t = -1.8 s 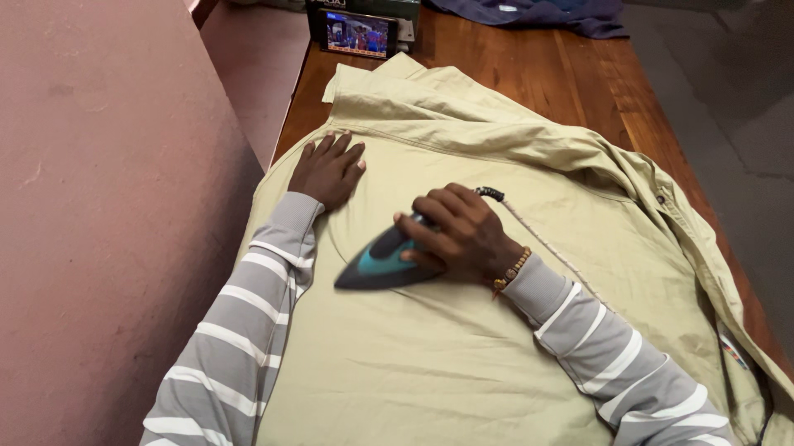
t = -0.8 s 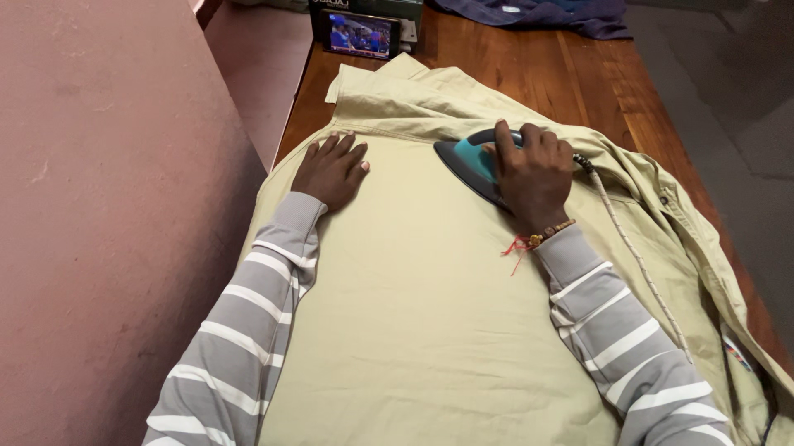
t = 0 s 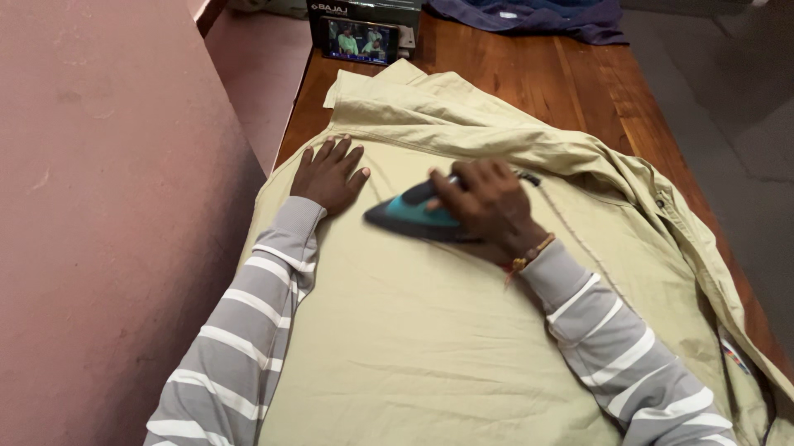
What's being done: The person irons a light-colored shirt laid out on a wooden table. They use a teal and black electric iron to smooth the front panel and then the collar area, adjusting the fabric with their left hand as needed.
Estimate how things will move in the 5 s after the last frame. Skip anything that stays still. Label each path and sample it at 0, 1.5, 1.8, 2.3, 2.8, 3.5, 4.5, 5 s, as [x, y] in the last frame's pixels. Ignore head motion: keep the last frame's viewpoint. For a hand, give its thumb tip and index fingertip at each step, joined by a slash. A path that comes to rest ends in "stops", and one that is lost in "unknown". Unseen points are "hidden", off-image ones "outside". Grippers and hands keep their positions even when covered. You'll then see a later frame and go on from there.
teal and black electric iron: [431, 213] [505, 169] [509, 164] [462, 187] [369, 298] [353, 381] [365, 332] [404, 257]
right hand: [428, 204]/[432, 171] [494, 138]/[515, 130] [502, 136]/[523, 127] [458, 159]/[472, 145] [361, 295]/[359, 260] [364, 388]/[340, 363] [356, 332]/[354, 295] [392, 244]/[399, 216]

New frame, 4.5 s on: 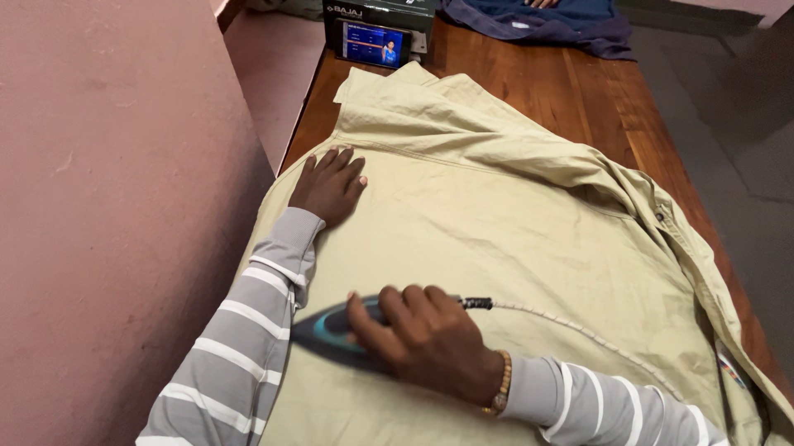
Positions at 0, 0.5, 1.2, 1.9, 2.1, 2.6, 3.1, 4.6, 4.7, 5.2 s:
teal and black electric iron: [366, 333] [407, 261] [373, 307] [376, 291] [412, 241] [439, 221] [368, 337] [432, 226] [415, 240] [372, 378]
right hand: [357, 333]/[357, 296] [396, 247]/[405, 220] [367, 303]/[366, 268] [366, 283]/[372, 249] [403, 226]/[413, 199] [429, 201]/[442, 174] [356, 348]/[355, 311] [421, 210]/[435, 184] [406, 226]/[418, 198] [366, 433]/[343, 385]

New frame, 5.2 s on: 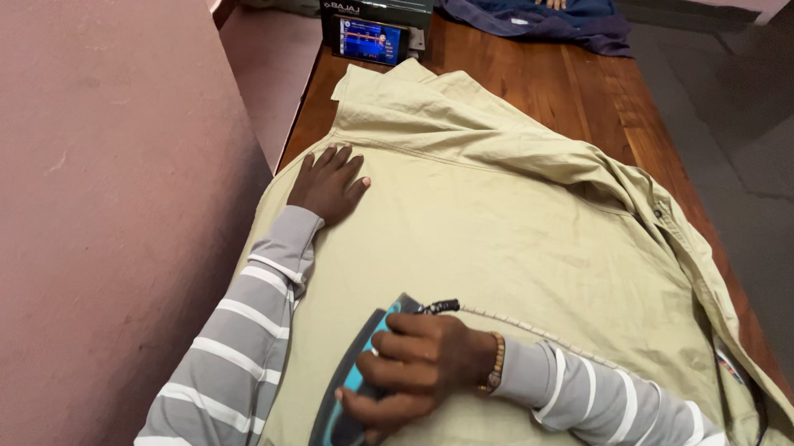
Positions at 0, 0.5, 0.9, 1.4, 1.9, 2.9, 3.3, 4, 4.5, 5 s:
teal and black electric iron: [368, 378] [368, 301] [443, 213] [495, 190] [494, 192] [462, 290] [519, 306] [521, 317] stops
left hand: [367, 180]/[358, 155] [368, 180]/[360, 154] [368, 179]/[361, 154] [369, 180]/[361, 156] [367, 180]/[359, 155] [359, 177]/[353, 152] [357, 176]/[351, 150] [362, 108]/[328, 91] [355, 81]/[355, 77] [374, 156]/[373, 133]
right hand: [362, 433]/[340, 385] [359, 300]/[361, 261] [431, 191]/[448, 168] [481, 163]/[505, 151] [483, 168]/[507, 157] [503, 309]/[488, 281] [565, 361]/[556, 312] [565, 154]/[585, 145] [573, 143]/[579, 143] [599, 140]/[600, 135]

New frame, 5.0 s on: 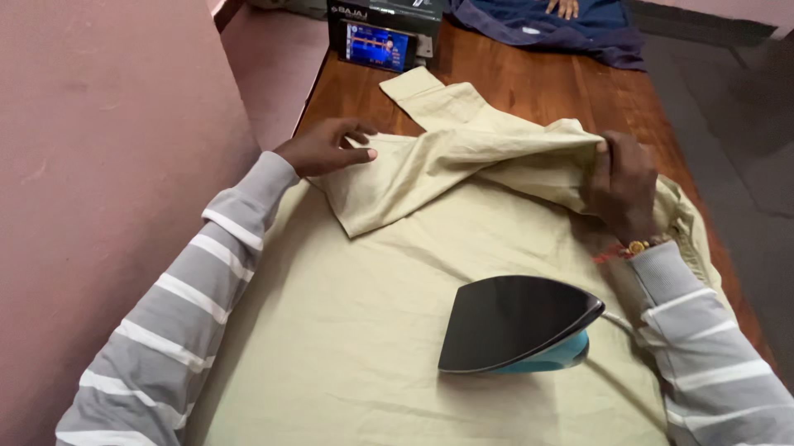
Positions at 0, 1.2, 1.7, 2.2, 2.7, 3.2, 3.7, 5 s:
teal and black electric iron: [519, 326] [519, 326] [519, 326] [496, 297] [620, 133] [536, 203] [461, 253] [518, 185]
pale khaki button-up shirt: [465, 304] [462, 309] [459, 307] [459, 305] [444, 305] [456, 302] [458, 302] [444, 296]
left hand: [372, 158]/[371, 134] [306, 108]/[305, 111] [334, 174]/[326, 197] [356, 234]/[356, 231] [355, 172]/[353, 157] [330, 177]/[276, 204] [325, 153]/[308, 157] [394, 149]/[391, 149]
right hand: [597, 146]/[598, 141] [561, 249]/[552, 226] [587, 386]/[554, 308] [544, 324]/[527, 299] [660, 149]/[646, 161] [543, 194]/[551, 174] [490, 258]/[476, 225] [521, 166]/[534, 144]

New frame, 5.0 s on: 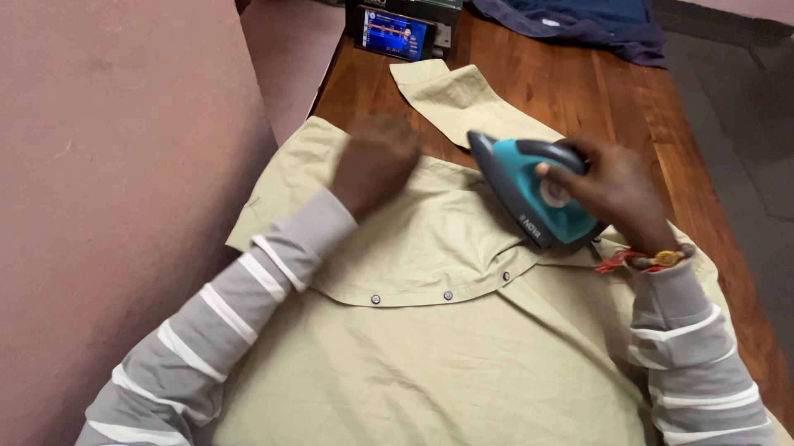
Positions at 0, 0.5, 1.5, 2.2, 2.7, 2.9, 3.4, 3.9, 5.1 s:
teal and black electric iron: [540, 192] [677, 122] [522, 234] [523, 201] [529, 184] stops
left hand: [410, 148]/[407, 148] [557, 270]/[547, 232] [630, 426]/[641, 418] [528, 392]/[540, 368] [472, 317]/[463, 311] [501, 360]/[482, 344] [403, 266]/[377, 260] [300, 263]/[272, 245] [303, 163]/[285, 152]
right hand: [542, 172]/[555, 150] [706, 104]/[730, 92] [526, 225]/[522, 190] [518, 185]/[527, 164] [524, 171]/[534, 148] stops

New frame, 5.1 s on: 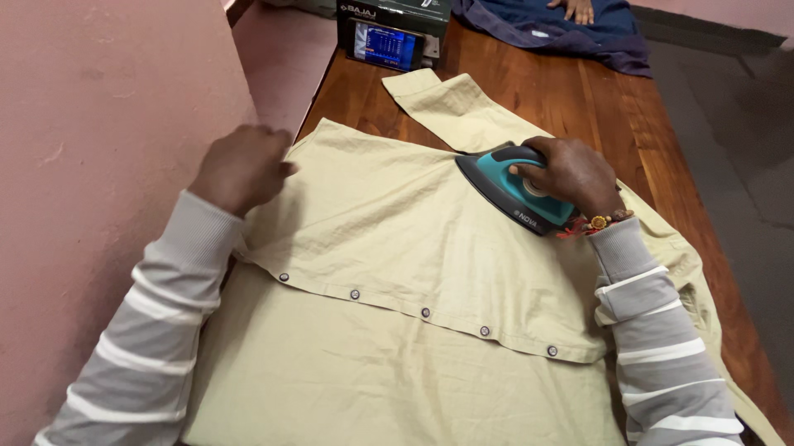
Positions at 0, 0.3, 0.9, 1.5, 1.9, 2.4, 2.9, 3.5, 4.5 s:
teal and black electric iron: [519, 188] [518, 188] [511, 190] [428, 239] [534, 193] [549, 175] [549, 176] [404, 203] [508, 181]
left hand: [294, 168]/[277, 158] [365, 153]/[359, 150] [360, 149]/[349, 126] [357, 148]/[345, 126] [356, 145]/[341, 120] [362, 140]/[347, 115] [357, 150]/[349, 138] [352, 130]/[348, 119] [349, 145]/[340, 126]
right hand: [513, 173]/[523, 152] [513, 172]/[523, 151] [504, 174]/[510, 147] [422, 228]/[423, 201] [529, 174]/[537, 154] [543, 154]/[560, 136] [542, 158]/[562, 139] [422, 192]/[405, 161] [515, 164]/[514, 139]

